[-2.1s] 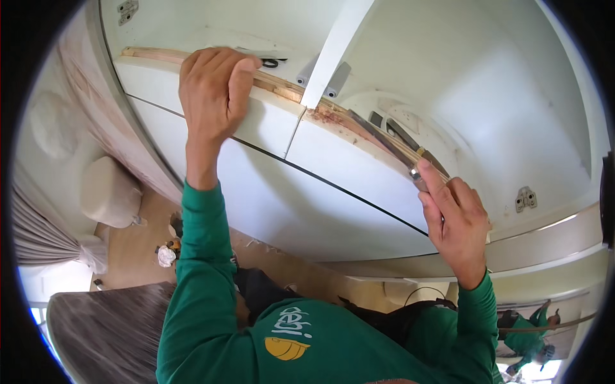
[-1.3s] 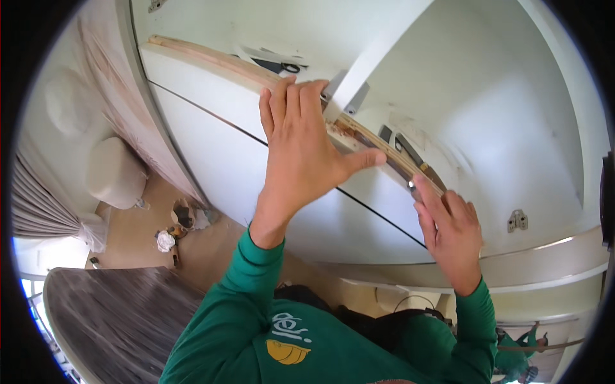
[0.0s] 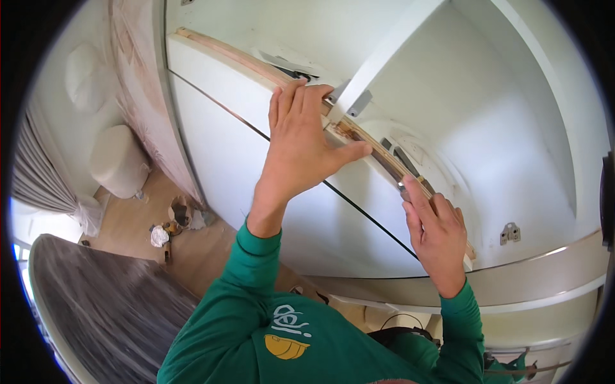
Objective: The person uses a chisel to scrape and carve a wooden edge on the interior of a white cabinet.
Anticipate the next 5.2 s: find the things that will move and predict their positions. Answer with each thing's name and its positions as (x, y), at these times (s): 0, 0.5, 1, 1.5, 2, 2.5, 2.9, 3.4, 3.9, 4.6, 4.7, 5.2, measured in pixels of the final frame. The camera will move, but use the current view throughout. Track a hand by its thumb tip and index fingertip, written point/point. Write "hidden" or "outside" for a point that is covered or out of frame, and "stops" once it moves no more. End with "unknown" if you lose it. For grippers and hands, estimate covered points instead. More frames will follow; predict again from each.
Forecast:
wooden-handled chisel: (401, 183) (392, 174) (397, 179) (401, 183) (405, 185) (399, 181) (400, 183) (396, 179) (388, 173) (386, 177) (386, 177) (406, 189)
left hand: (368, 152)/(330, 87) (360, 146)/(325, 86) (364, 147)/(329, 88) (362, 148)/(328, 87) (368, 152)/(332, 90) (361, 146)/(329, 88) (358, 144)/(330, 91) (351, 137)/(329, 89) (357, 145)/(328, 87) (359, 152)/(326, 90) (354, 152)/(325, 93) (331, 147)/(326, 127)
right hand: (406, 208)/(408, 178) (400, 199)/(400, 169) (404, 204)/(403, 173) (408, 206)/(408, 177) (410, 209)/(409, 178) (405, 206)/(404, 175) (408, 209)/(407, 177) (402, 204)/(402, 173) (394, 198)/(396, 165) (392, 203)/(395, 170) (391, 201)/(395, 169) (414, 212)/(419, 183)

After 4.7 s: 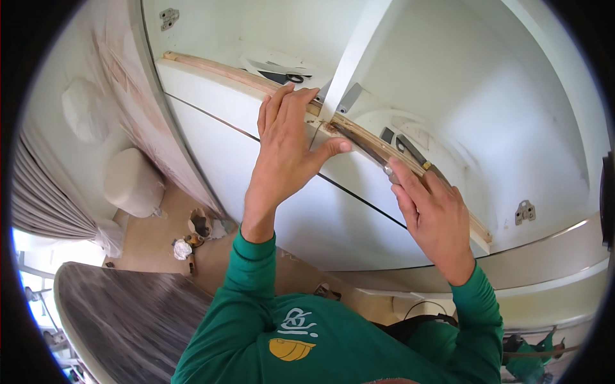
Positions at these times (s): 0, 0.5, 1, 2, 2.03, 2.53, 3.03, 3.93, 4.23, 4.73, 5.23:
wooden-handled chisel: (386, 167) (408, 176) (398, 175) (391, 165) (392, 165) (387, 164) (396, 169) (391, 168) (389, 163) stops
left hand: (350, 146)/(313, 91) (327, 144)/(317, 125) (360, 156)/(310, 89) (362, 148)/(309, 93) (363, 147)/(311, 93) (358, 147)/(306, 91) (363, 148)/(310, 90) (352, 144)/(306, 91) (358, 145)/(305, 94) (352, 144)/(302, 92) (353, 145)/(308, 94)
right hand: (396, 190)/(394, 158) (419, 199)/(421, 168) (404, 197)/(404, 165) (404, 192)/(400, 161) (405, 193)/(402, 162) (399, 190)/(396, 157) (405, 196)/(403, 165) (401, 192)/(399, 162) stops

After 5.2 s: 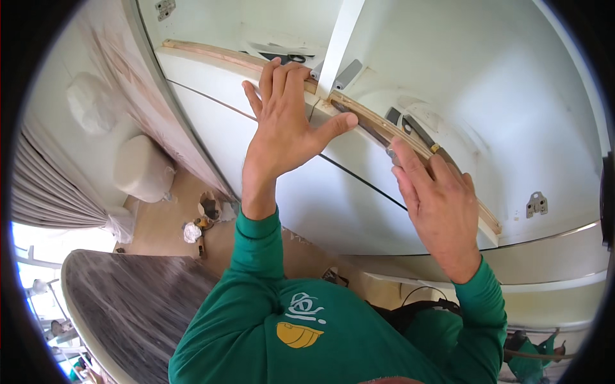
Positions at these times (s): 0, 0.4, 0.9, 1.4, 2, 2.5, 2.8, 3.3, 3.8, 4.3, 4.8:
wooden-handled chisel: (388, 147) (381, 139) (474, 134) (478, 144) (481, 157) (442, 160) (403, 148) (397, 157) (404, 162) stops
left hand: (355, 124)/(308, 73) (341, 125)/(297, 68) (318, 102)/(305, 97) (306, 91)/(291, 95) (314, 115)/(276, 97) (331, 132)/(291, 80) (299, 119)/(280, 62) (281, 83)/(281, 65) (269, 72)/(280, 65) stops
right hand: (400, 173)/(401, 141) (393, 168)/(393, 140) (475, 157)/(481, 135) (476, 172)/(484, 147) (473, 188)/(489, 156) (446, 187)/(457, 152) (417, 176)/(424, 142) (408, 186)/(411, 148) (413, 190)/(416, 153) stops

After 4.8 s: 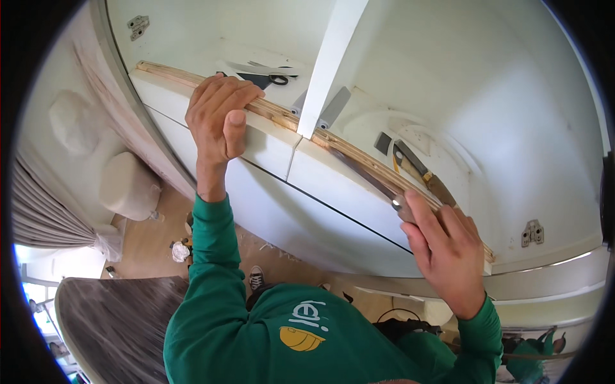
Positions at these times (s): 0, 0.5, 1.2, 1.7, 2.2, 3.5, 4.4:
wooden-handled chisel: (395, 199) (396, 199) (391, 205) (381, 194) (385, 195) (379, 198) (372, 223)
right hand: (406, 228)/(411, 191) (401, 221)/(405, 187) (396, 233)/(402, 194) (388, 223)/(399, 188) (392, 224)/(399, 186) (384, 229)/(393, 189) (393, 250)/(398, 213)

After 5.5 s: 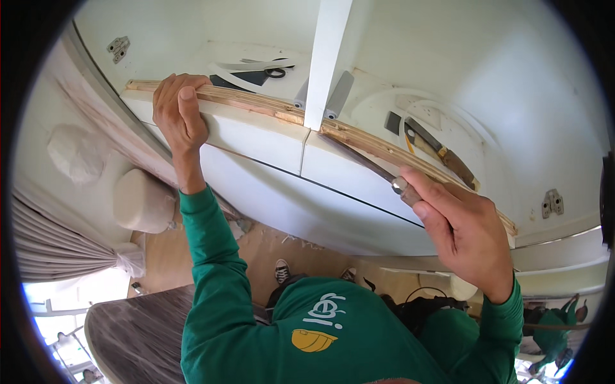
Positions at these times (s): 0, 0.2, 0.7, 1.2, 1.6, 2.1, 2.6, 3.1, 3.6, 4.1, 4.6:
wooden-handled chisel: (396, 182) (403, 186) (395, 181) (406, 172) (394, 182) (397, 198) (406, 174) (402, 187) (404, 249) (385, 236) (296, 225)
left hand: (186, 85)/(206, 84) (187, 85)/(206, 83) (183, 88)/(207, 84) (186, 86)/(209, 82) (186, 86)/(209, 83) (186, 85)/(209, 82) (187, 86)/(210, 81) (212, 82)/(216, 84) (295, 121)/(295, 106) (292, 123)/(271, 72) (319, 172)/(299, 115)
right hand: (424, 211)/(412, 168) (424, 212)/(414, 170) (418, 208)/(408, 169) (426, 195)/(415, 161) (413, 207)/(404, 168) (418, 224)/(410, 187) (432, 198)/(418, 163) (420, 224)/(423, 184) (405, 277)/(410, 248) (362, 285)/(391, 243) (263, 274)/(311, 245)

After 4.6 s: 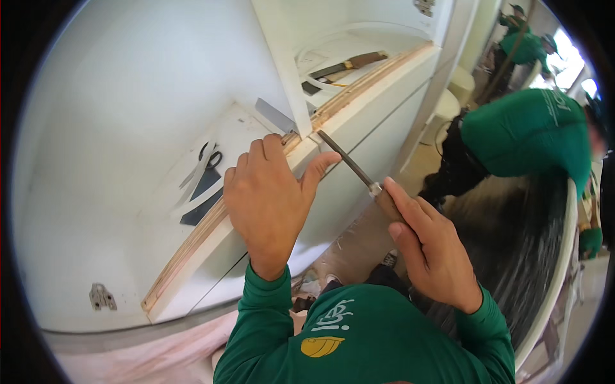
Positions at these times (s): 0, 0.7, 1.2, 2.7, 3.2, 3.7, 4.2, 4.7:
wooden-handled chisel: (373, 187) (368, 184) (411, 153) (371, 186) (375, 176) (366, 189) (394, 165) (370, 169)
left hand: (336, 155)/(276, 150) (336, 148)/(281, 161) (329, 146)/(276, 154) (334, 148)/(279, 153) (332, 146)/(277, 152) (331, 147)/(279, 151) (319, 144)/(273, 139) (326, 141)/(273, 144)
right hand: (400, 231)/(393, 182) (393, 235)/(385, 184) (424, 200)/(423, 156) (395, 238)/(388, 184) (409, 221)/(392, 170) (386, 238)/(383, 188) (420, 201)/(416, 168) (397, 207)/(391, 182)

